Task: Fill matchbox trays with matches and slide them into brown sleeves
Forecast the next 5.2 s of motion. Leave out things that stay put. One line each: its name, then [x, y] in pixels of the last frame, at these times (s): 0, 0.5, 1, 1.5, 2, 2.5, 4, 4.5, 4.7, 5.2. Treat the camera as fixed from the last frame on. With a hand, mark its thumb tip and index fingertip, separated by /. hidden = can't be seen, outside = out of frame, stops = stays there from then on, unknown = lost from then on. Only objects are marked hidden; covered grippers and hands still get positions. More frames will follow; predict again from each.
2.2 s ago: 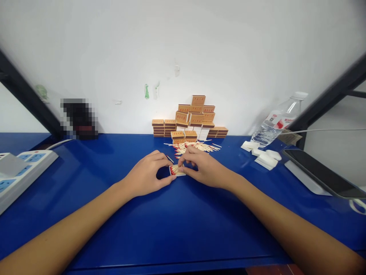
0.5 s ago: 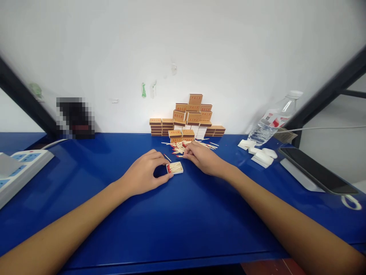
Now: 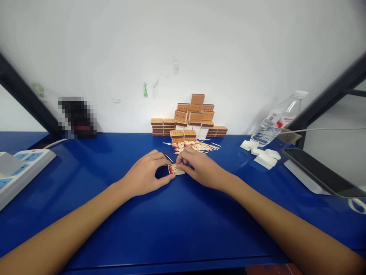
white matchbox tray: [176, 170] [175, 170] [175, 169] [175, 168] [176, 167] [175, 165] [170, 159] [170, 163] [169, 162] [168, 158]
brown matchbox sleeve: [220, 128] [220, 128] [220, 128] [220, 128] [220, 128] [219, 126] [179, 157] [178, 161] [178, 160] [177, 156]
left hand: [174, 176]/[174, 168] [174, 176]/[173, 169] [173, 174]/[174, 167] [173, 174]/[173, 167] [172, 173]/[173, 167] [173, 171]/[173, 165] [171, 166]/[172, 156] [171, 169]/[172, 158] [171, 168]/[172, 158] [171, 165]/[172, 154]
right hand: [179, 165]/[179, 167] [177, 166]/[178, 168] [181, 164]/[177, 168] [180, 167]/[174, 169] [228, 118]/[230, 123] [218, 124]/[225, 129] unknown

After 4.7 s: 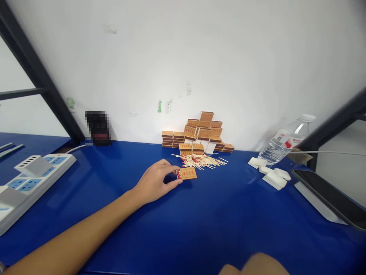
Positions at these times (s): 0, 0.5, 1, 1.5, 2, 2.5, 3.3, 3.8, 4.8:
brown matchbox sleeve: [188, 173] [188, 170] [186, 173] [168, 130] [169, 129] [168, 132] stops
brown matchbox sleeve: [228, 146] [228, 146] [228, 146] [228, 146] [228, 146] [228, 146] [228, 144] [227, 142] [157, 172]
left hand: [181, 180]/[182, 171] [181, 177]/[182, 166] [184, 183]/[186, 169] [166, 138]/[163, 131] [174, 133]/[175, 129] [162, 140]/[162, 142] [173, 170]/[171, 172] [177, 171]/[177, 164] [155, 178]/[165, 163]

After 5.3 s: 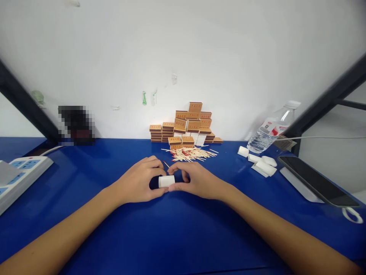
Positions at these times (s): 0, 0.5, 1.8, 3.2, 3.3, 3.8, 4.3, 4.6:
white matchbox tray: [166, 181] [165, 181] [172, 178] stops
small bunch of matches: hidden hidden hidden [188, 158] [188, 157] [177, 159] [183, 165] [182, 165]
left hand: [170, 191]/[172, 179] [161, 186]/[159, 179] [171, 185]/[167, 177] [172, 189]/[170, 180] stops
right hand: [171, 191]/[169, 178] [176, 166]/[178, 168] [184, 157]/[187, 160] [189, 160]/[190, 157] [189, 160]/[190, 159] [178, 159]/[180, 159] [186, 164]/[188, 165] [186, 166]/[188, 168]

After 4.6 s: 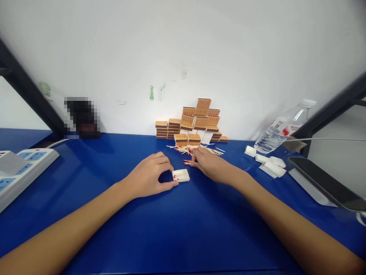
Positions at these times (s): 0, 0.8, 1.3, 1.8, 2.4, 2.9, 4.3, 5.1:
small bunch of matches: [188, 162] [181, 177] [181, 177] [180, 177] hidden hidden hidden hidden
small bunch of matches: hidden hidden [187, 163] [187, 163] [187, 164] [189, 164] [182, 174] hidden
right hand: [191, 163]/[193, 164] [185, 174]/[186, 178] [191, 176]/[194, 179] [190, 175]/[191, 178] [192, 166]/[195, 170] [193, 164]/[197, 167] [185, 175]/[187, 174] [190, 158]/[196, 162]

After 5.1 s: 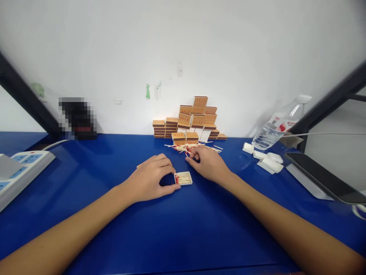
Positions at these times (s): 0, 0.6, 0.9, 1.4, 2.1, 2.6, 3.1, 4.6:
small bunch of matches: hidden [194, 154] [194, 155] [194, 162] stops
right hand: [189, 157]/[194, 161] [197, 155]/[199, 158] [197, 156]/[200, 158] [198, 159]/[200, 162] [207, 163]/[209, 166] [208, 163]/[211, 166] [198, 165]/[202, 161] [199, 169]/[210, 170]

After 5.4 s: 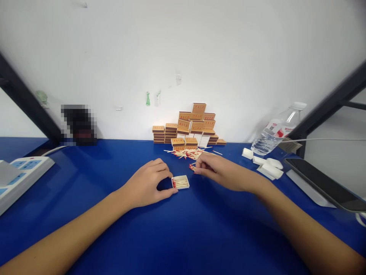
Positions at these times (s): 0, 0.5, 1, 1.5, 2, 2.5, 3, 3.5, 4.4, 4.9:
small bunch of matches: [193, 167] [179, 182] [179, 184] hidden hidden hidden hidden hidden hidden hidden
small bunch of matches: hidden hidden hidden [195, 169] [194, 169] [193, 167] [189, 172] [181, 181] [180, 183] [179, 185]
right hand: [195, 169]/[201, 173] [183, 182]/[184, 183] [184, 183]/[182, 186] [200, 172]/[203, 169] [198, 171]/[202, 174] [199, 172]/[199, 170] [194, 172]/[197, 176] [188, 183]/[188, 183] [185, 182]/[185, 184] [178, 180]/[179, 180]

